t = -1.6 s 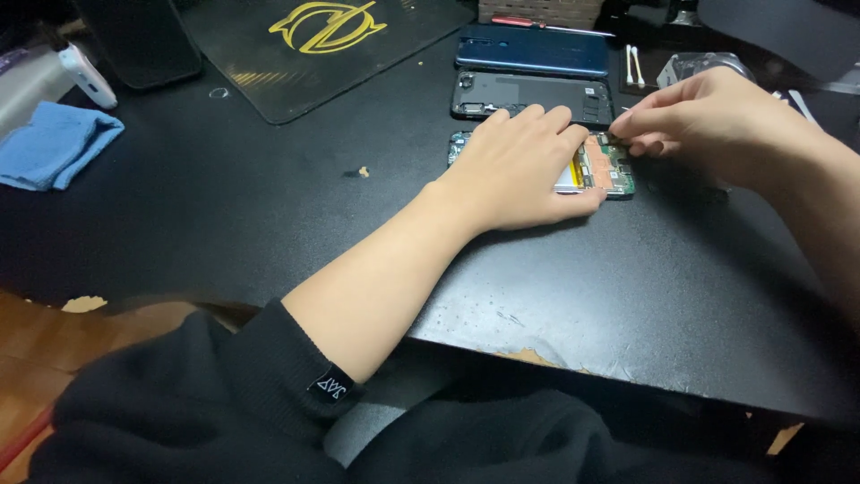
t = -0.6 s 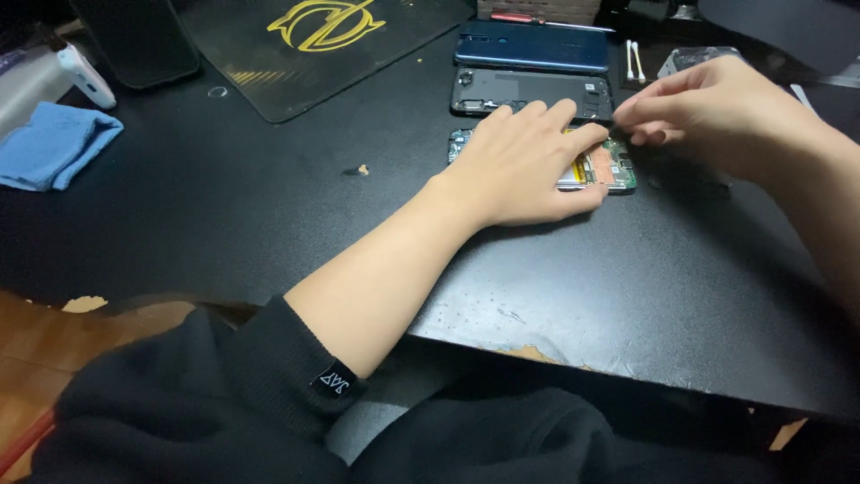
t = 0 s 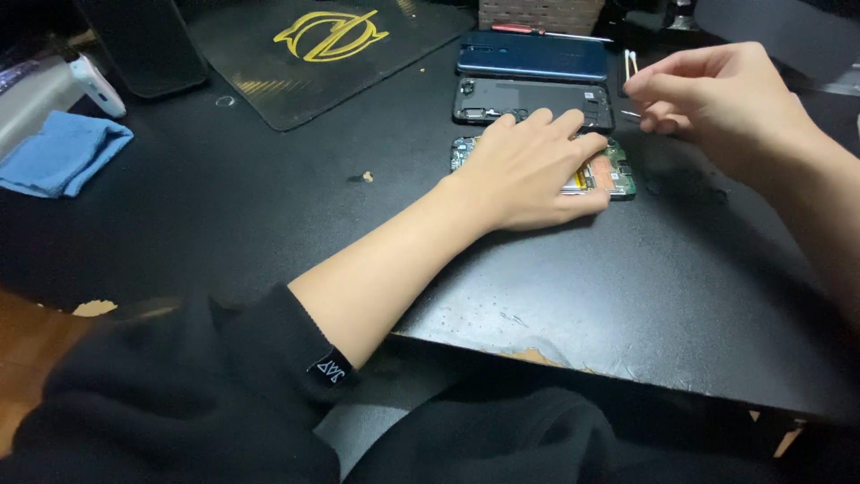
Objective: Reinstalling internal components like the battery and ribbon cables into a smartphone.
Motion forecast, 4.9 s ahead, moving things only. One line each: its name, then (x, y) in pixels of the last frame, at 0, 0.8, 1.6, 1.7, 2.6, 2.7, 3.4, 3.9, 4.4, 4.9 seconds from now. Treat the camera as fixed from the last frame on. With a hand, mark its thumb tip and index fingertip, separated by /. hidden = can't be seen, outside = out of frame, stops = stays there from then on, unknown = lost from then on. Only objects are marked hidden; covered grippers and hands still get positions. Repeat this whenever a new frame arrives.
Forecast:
opened smartphone with exposed battery: (570, 175) (550, 168) (550, 168) (550, 168) (563, 167) stops
small module with copper foil tab: hidden hidden hidden hidden (641, 153) (629, 156) (617, 157) (620, 161) (620, 158) (620, 153)
left hand: (609, 193)/(599, 146) (544, 104)/(536, 112) (650, 79)/(635, 82) (659, 86)/(652, 87) (609, 202)/(597, 170) (608, 196)/(598, 171) (609, 192)/(597, 175) (611, 188)/(613, 174) (611, 189)/(600, 181) (611, 184)/(608, 177)
right hand: (629, 92)/(628, 91) (644, 66)/(641, 74) (630, 101)/(641, 68) (637, 106)/(655, 70) (652, 149)/(646, 160) (638, 152)/(637, 159) (626, 145)/(628, 159) (621, 152)/(644, 155) (622, 157)/(644, 161) (628, 156)/(639, 167)

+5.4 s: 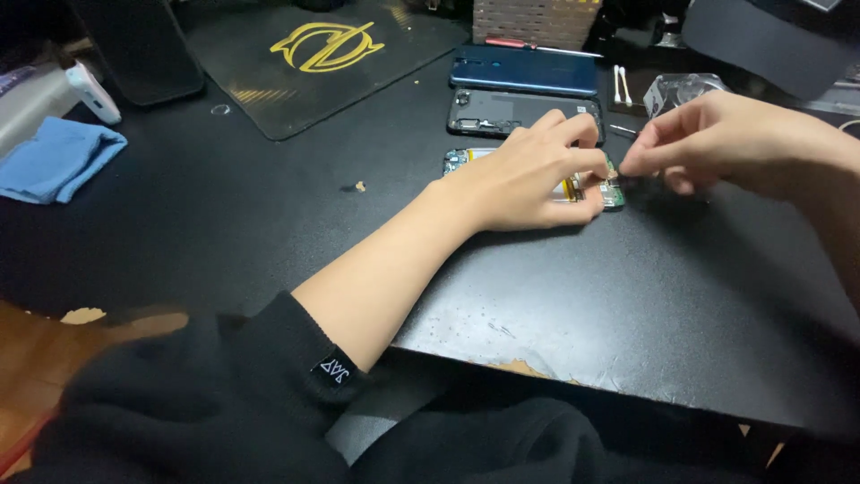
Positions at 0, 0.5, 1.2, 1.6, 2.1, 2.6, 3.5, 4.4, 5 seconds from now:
left hand: (597, 200)/(594, 193) (599, 198)/(602, 189) (600, 199)/(602, 190) (601, 201)/(601, 194) (599, 199)/(607, 185) (601, 198)/(604, 187) (606, 202)/(616, 188) stops
right hand: (628, 167)/(629, 179) (663, 218)/(654, 179) (661, 218)/(671, 180) (659, 221)/(676, 182) (660, 218)/(670, 179) (661, 220)/(676, 179) (656, 222)/(671, 184) stops

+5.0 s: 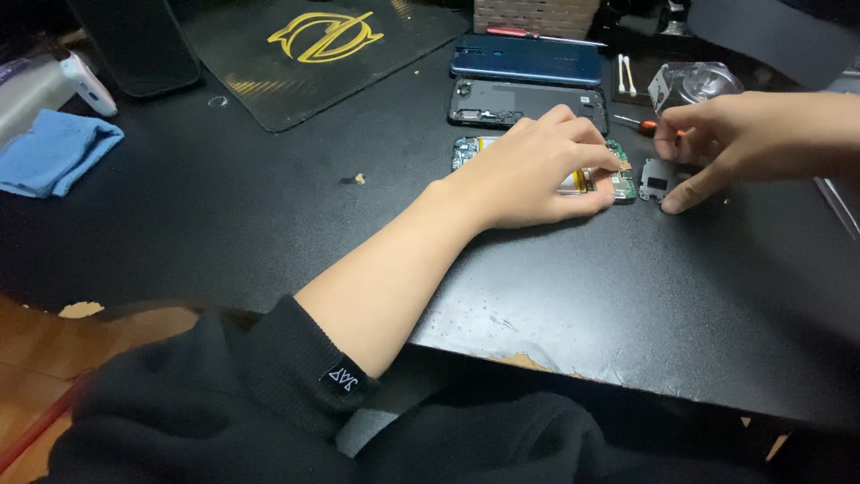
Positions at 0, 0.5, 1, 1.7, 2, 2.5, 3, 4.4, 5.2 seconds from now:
opened smartphone with exposed battery: (566, 180) (566, 181) (566, 181) (568, 178) (568, 179) (572, 181) (525, 175) stops
dark gray plastic cover plate: (665, 179) (665, 179) (665, 179) (665, 179) (665, 179) (665, 179) (662, 178) (550, 83) (472, 157)
left hand: (610, 193)/(619, 178) (610, 195)/(619, 176) (612, 196)/(621, 178) (612, 192)/(620, 179) (614, 193)/(614, 179) (622, 193)/(613, 167) (459, 86)/(467, 93) (512, 79)/(528, 53) (433, 118)/(451, 82)
right hand: (662, 212)/(671, 173) (660, 213)/(674, 177) (660, 212)/(673, 175) (662, 211)/(675, 173) (663, 213)/(671, 171) (665, 214)/(678, 176) (660, 212)/(678, 175) (588, 81)/(581, 79) (479, 123)/(484, 121)

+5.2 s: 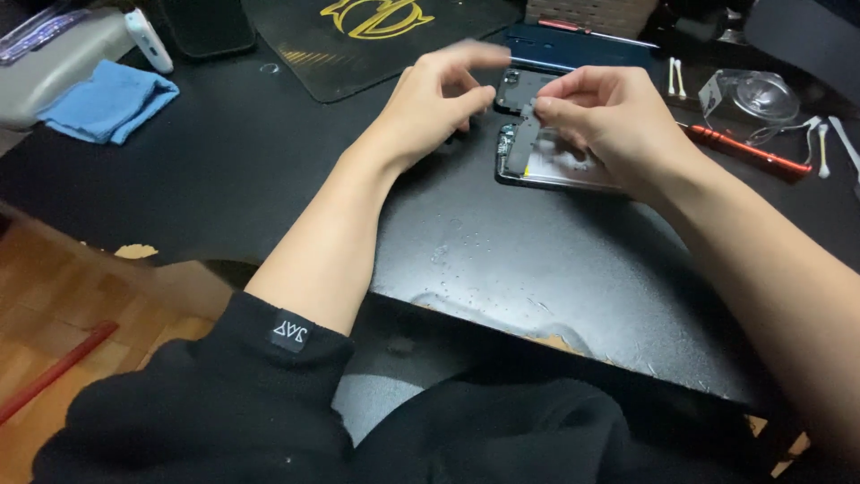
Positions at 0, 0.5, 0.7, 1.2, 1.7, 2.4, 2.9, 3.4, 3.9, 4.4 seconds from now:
opened smartphone with exposed battery: (567, 163) (567, 163) (567, 163) (555, 160) (557, 161) (558, 159) (562, 152) (560, 160) (593, 160) (599, 156)
dark gray plastic cover plate: (524, 138) (513, 150) (513, 151) (512, 153) (513, 147) (513, 146) (511, 142) (515, 148) hidden hidden
left hand: (488, 96)/(511, 62) (507, 144)/(505, 134) (509, 151)/(501, 135) (512, 154)/(499, 127) (516, 165)/(521, 125) (517, 169)/(518, 128) (518, 161)/(523, 135) (518, 159)/(510, 153) (523, 160)/(523, 152) (528, 162)/(525, 158)
right hand: (533, 106)/(538, 105) (520, 117)/(519, 120) (518, 117)/(517, 120) (543, 103)/(516, 108) (525, 131)/(523, 130) (529, 150)/(519, 126) (540, 153)/(535, 123) (535, 156)/(541, 122) (768, 62)/(774, 63) (747, 96)/(770, 92)

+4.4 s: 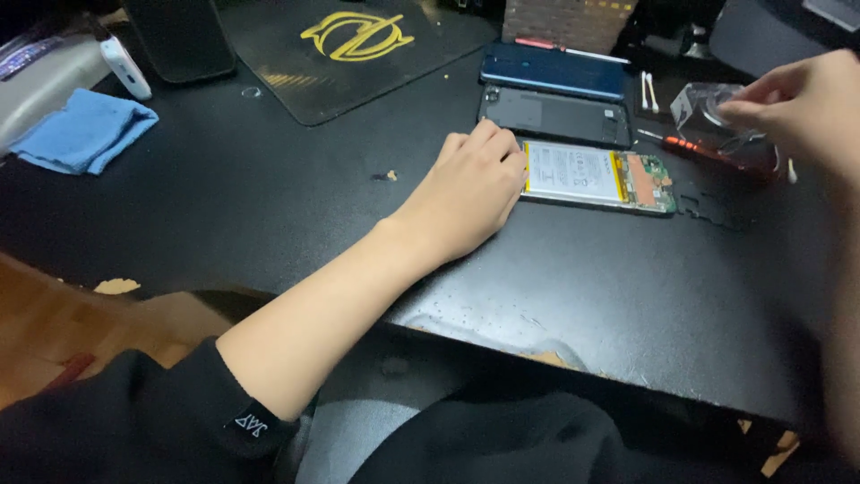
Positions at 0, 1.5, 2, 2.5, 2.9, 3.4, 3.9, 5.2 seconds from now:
right hand: (715, 110)/(735, 106) (726, 109)/(746, 126) (731, 120)/(749, 128) (728, 111)/(742, 128) (731, 106)/(753, 114) (726, 116)/(746, 132) (732, 109)/(755, 118) (748, 103)/(746, 117)

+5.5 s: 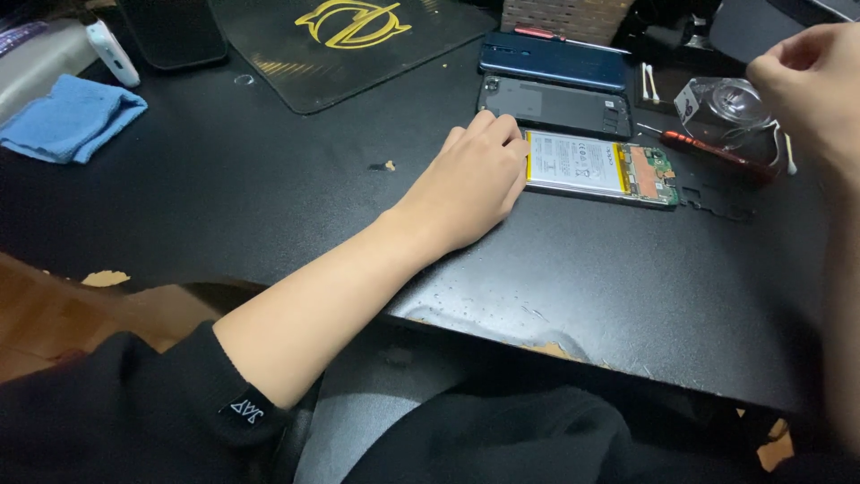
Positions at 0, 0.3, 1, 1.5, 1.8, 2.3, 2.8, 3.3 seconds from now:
opened smartphone with exposed battery: (583, 163) (584, 163) (593, 163) (570, 161) (546, 170) (531, 168) (531, 168) hidden
left hand: (521, 166)/(516, 170) (520, 166)/(516, 171) (521, 174)/(514, 171) (522, 169)/(515, 169) (519, 169)/(511, 171) (511, 138)/(506, 123) (516, 119)/(521, 112) (510, 116)/(505, 136)
right hand: (760, 67)/(752, 83) (759, 70)/(768, 74) (761, 29)/(750, 31) (555, 93)/(556, 91) (516, 125)/(516, 124) (521, 122)/(521, 113) (526, 115)/(511, 112) (522, 118)/(538, 131)

